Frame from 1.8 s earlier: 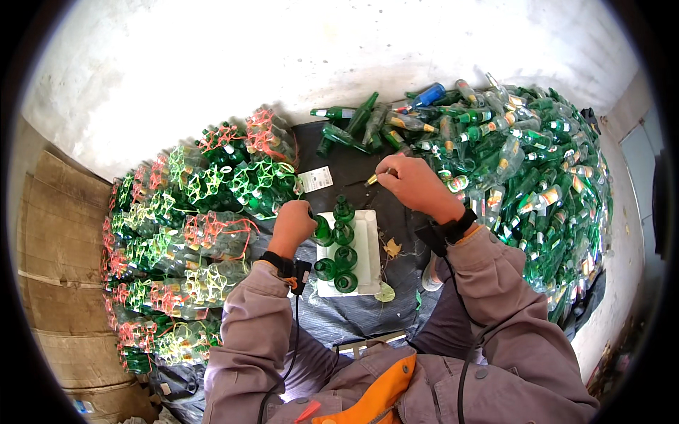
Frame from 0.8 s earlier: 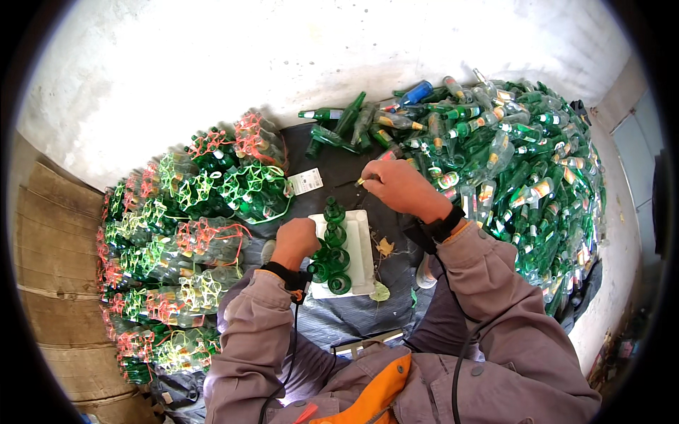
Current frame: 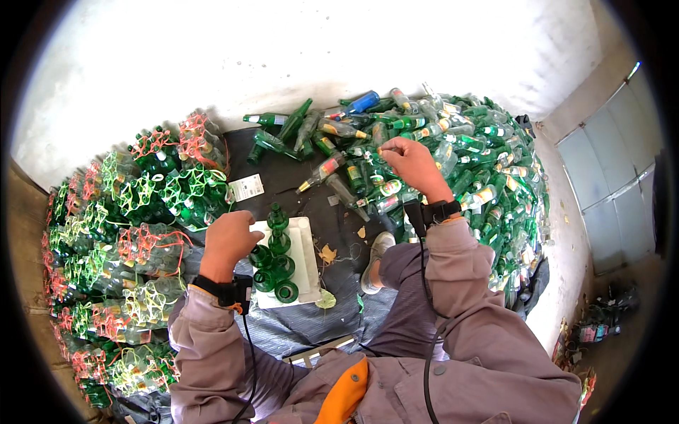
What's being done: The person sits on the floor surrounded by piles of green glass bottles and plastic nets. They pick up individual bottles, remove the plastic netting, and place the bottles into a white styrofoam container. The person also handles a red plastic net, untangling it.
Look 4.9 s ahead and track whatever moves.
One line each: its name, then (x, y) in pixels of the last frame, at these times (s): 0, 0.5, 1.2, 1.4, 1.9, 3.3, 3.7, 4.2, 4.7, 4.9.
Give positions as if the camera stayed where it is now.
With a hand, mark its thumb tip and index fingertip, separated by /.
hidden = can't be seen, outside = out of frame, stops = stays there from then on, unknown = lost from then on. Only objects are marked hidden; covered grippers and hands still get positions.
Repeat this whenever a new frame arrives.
green glass bottle with white label: hidden hidden hidden hidden hidden hidden hidden (379, 213) (373, 206) (363, 181)
left hand: (259, 236)/(250, 225) (263, 232)/(254, 223) (262, 240)/(258, 228) (262, 239)/(258, 225) (260, 240)/(256, 225) (259, 245)/(255, 228) (254, 248)/(249, 229) (257, 246)/(251, 230) (259, 237)/(255, 223) (253, 223)/(251, 214)
right hand: (385, 154)/(385, 153) (374, 162)/(373, 159) (395, 169)/(394, 169) (401, 176)/(401, 175) (375, 204)/(376, 204) (355, 222)/(356, 223) (355, 203)/(356, 212) (359, 210)/(356, 213) (357, 218)/(355, 222) (354, 194)/(353, 199)

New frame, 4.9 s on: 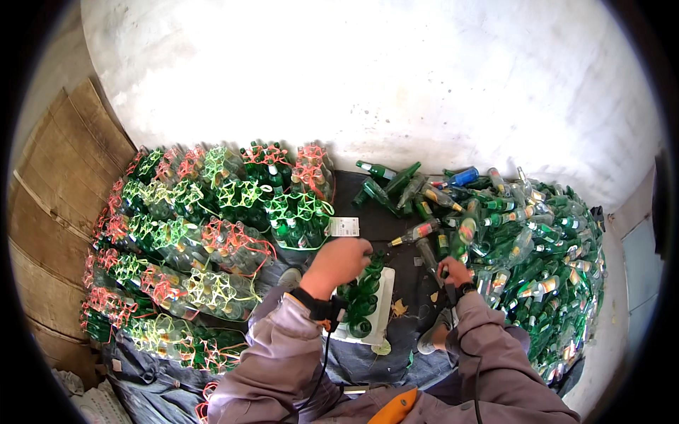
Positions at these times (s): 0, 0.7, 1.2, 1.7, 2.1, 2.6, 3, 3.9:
green glass bottle with white label: (456, 250) (365, 194) (361, 209) (340, 248) (348, 258) (352, 261) (355, 265) (356, 272)
left hand: (367, 259)/(367, 251) (391, 241)/(407, 221) (360, 222)/(362, 197) (340, 236)/(334, 225) (351, 252)/(346, 240) (351, 258)/(348, 245) (355, 262)/(352, 248) (350, 265)/(350, 253)
right hand: (444, 260)/(442, 263) (402, 248)/(404, 245) (447, 229)/(438, 223) (475, 221)/(472, 222) (471, 226)/(469, 226) (459, 231)/(458, 229) (464, 230)/(463, 229) (446, 242)/(445, 241)

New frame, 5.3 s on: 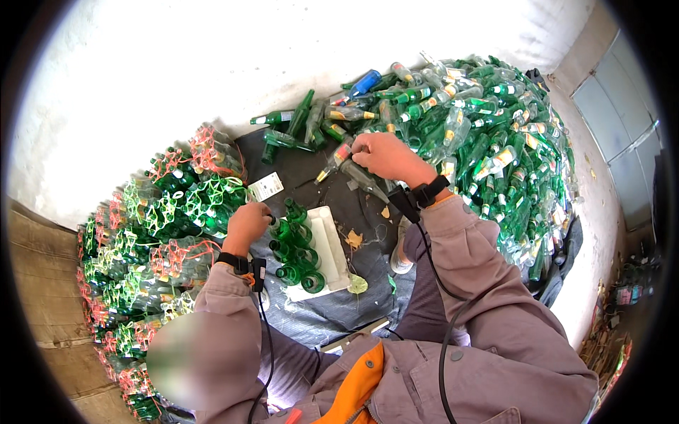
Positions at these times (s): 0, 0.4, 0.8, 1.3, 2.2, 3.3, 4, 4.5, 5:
left hand: (268, 218)/(268, 213) (263, 200)/(259, 202) (253, 203)/(253, 208) (193, 200)/(197, 223) (218, 217)/(209, 238) (250, 214)/(240, 234) (252, 214)/(242, 232) (247, 218)/(238, 232) (271, 209)/(262, 219)
right hand: (356, 156)/(358, 153) (358, 154)/(360, 153) (498, 151)/(492, 148) (436, 302)/(437, 301) (423, 305)/(423, 303) (418, 293)/(416, 292) (434, 283)/(434, 281) (443, 273)/(445, 272) (472, 238)/(474, 239)

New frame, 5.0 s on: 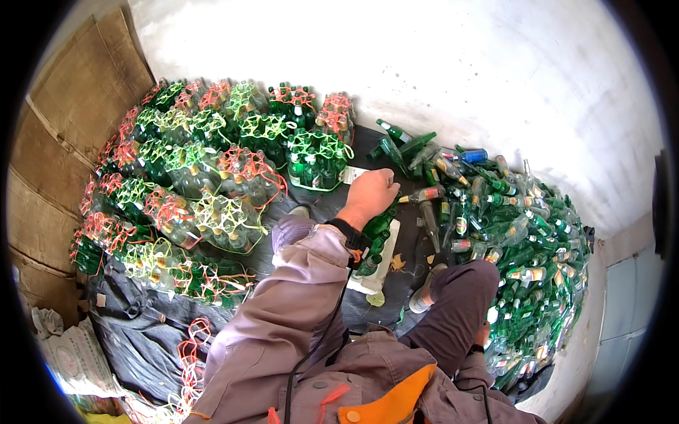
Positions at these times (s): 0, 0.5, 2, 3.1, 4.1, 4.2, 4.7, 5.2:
pale green glass bottle: hidden (519, 233) (401, 225) (395, 228) stops
left hand: (397, 186)/(384, 188) (391, 182)/(376, 185) (384, 190)/(369, 190) (382, 195)/(367, 194) (375, 192)/(360, 192) (376, 193)/(361, 192) (371, 198)/(356, 195) (380, 203)/(368, 200)
right hand: (480, 318)/(480, 321) (524, 248)/(526, 249) (407, 210)/(410, 210) (406, 215)/(405, 212) (425, 198)/(424, 196) (422, 201)/(422, 200) (436, 209)/(437, 214) (468, 209)/(467, 210)

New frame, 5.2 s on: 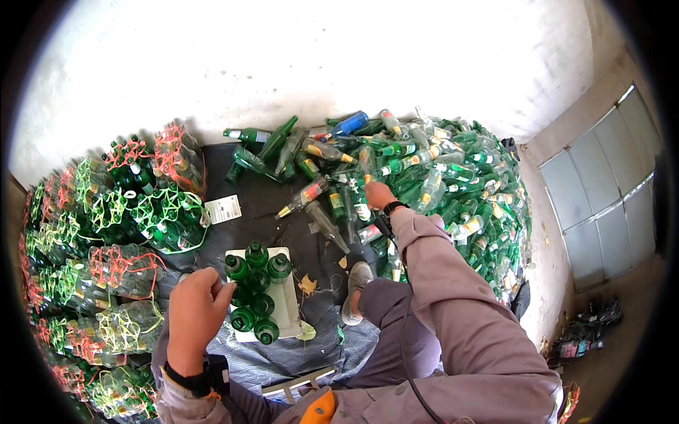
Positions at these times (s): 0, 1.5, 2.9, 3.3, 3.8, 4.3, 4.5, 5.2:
green glass bottle with red and white label: (363, 210) (367, 210) (315, 278) (315, 293) (295, 295) (286, 294) (285, 293) (285, 288)
left hand: (230, 289)/(212, 297) (239, 296)/(221, 299) (236, 248)/(224, 245) (235, 255)/(226, 250) (235, 261)/(228, 254) (237, 262)/(229, 257) stops
right hand: (366, 193)/(366, 194) (362, 203)/(365, 197) (327, 263)/(329, 253) (320, 288)/(319, 278) (301, 296)/(302, 288) (292, 295)/(293, 288) (290, 293)/(292, 287) (295, 295)/(294, 283)

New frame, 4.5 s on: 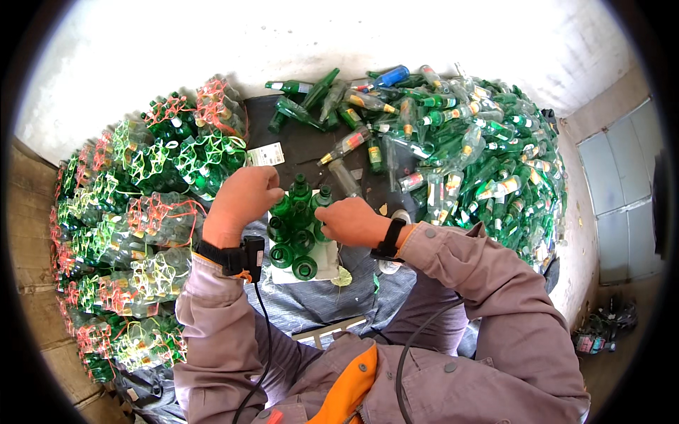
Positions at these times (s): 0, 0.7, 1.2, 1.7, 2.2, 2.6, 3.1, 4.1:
left hand: (278, 193)/(271, 187) (283, 194)/(275, 187) (281, 196)/(275, 188) (281, 194)/(274, 186) (267, 190)/(263, 184) (241, 202)/(240, 199) (240, 215)/(239, 209) (267, 222)/(264, 212)
right hand: (329, 227)/(331, 221) (335, 230)/(333, 219) (343, 221)/(342, 214) (420, 128)/(415, 122) (471, 262)/(468, 267) (396, 297)/(396, 300) (391, 290)/(388, 295) (406, 265)/(408, 250)

